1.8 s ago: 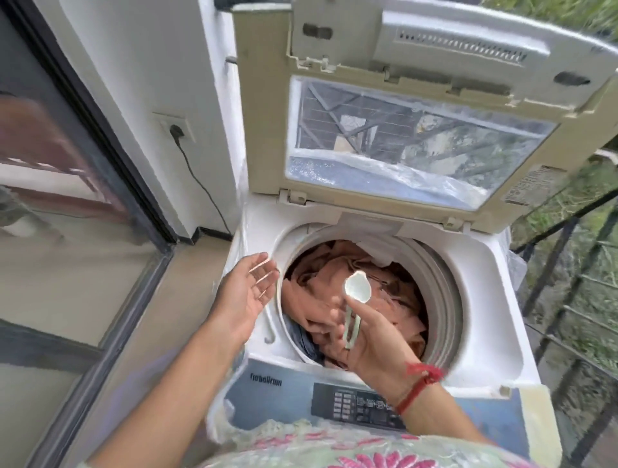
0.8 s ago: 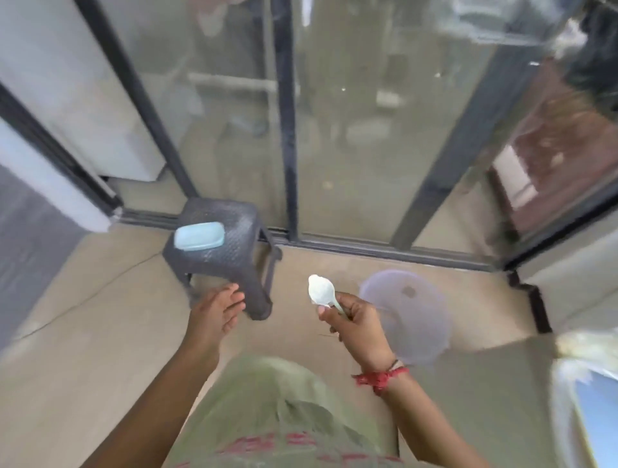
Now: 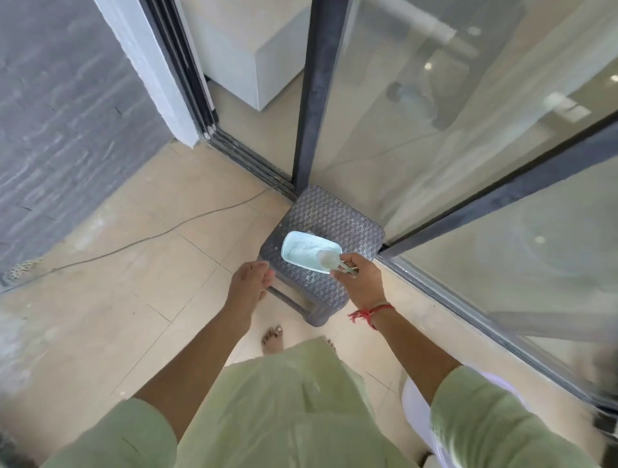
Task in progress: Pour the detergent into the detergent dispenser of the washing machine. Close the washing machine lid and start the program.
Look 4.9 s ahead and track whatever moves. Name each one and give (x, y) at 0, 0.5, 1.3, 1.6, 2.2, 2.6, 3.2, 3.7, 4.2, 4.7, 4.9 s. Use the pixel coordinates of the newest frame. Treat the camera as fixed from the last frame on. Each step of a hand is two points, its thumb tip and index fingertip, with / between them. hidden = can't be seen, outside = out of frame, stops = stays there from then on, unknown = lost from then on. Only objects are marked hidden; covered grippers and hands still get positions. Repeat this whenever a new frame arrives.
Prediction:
small white detergent scoop: (333, 262) (310, 252) (313, 255) (313, 255) hidden hidden hidden hidden hidden hidden hidden
left hand: (267, 265)/(271, 268) (265, 268)/(275, 270) (281, 295)/(290, 300) (355, 342)/(366, 357) outside outside unknown
right hand: (334, 271)/(338, 261) (317, 258)/(319, 248) (369, 314)/(379, 299) (465, 449)/(481, 448) outside unknown

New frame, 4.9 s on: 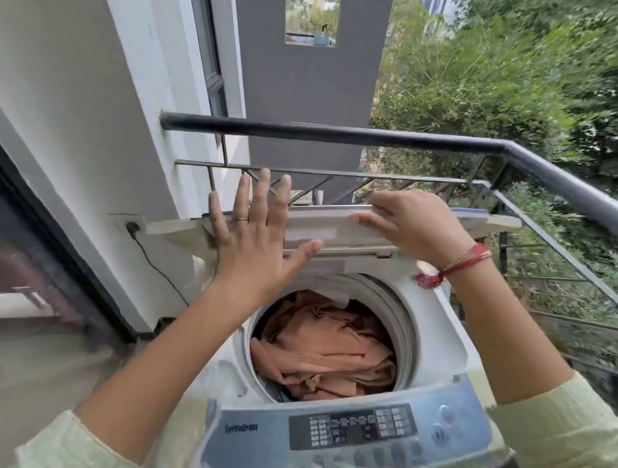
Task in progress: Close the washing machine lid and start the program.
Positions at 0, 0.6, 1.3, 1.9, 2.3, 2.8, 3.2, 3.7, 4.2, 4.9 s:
washing machine lid with window: (330, 232) (329, 309) (336, 313) (338, 323) stops
left hand: (319, 249)/(285, 187) (319, 415)/(282, 361) (322, 419)/(287, 359) (323, 443)/(283, 370) outside/(277, 386) outside/(277, 385) outside/(277, 385) outside/(278, 386) outside/(278, 386) outside/(278, 384)
right hand: (353, 224)/(382, 226) (347, 395)/(369, 389) (353, 422)/(363, 371) outside/(455, 413) outside/(448, 406) outside/(446, 405) outside/(435, 431) outside/(321, 458) outside/(319, 451) outside/(383, 446)

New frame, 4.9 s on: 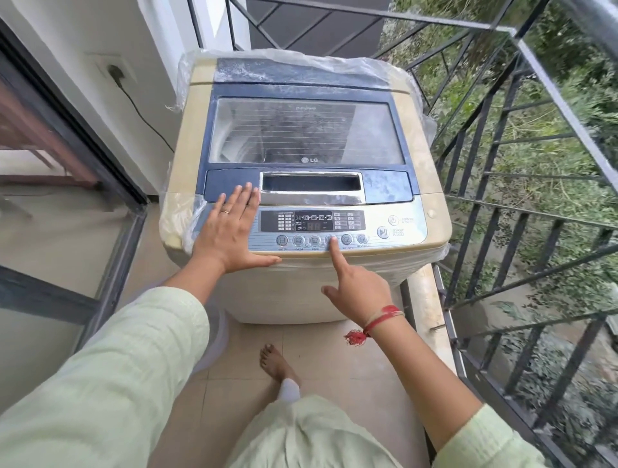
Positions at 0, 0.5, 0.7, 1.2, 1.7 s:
right hand: (325, 280)/(334, 231) (334, 279)/(345, 228) (340, 281)/(349, 231) (349, 276)/(371, 226) (365, 264)/(380, 228)

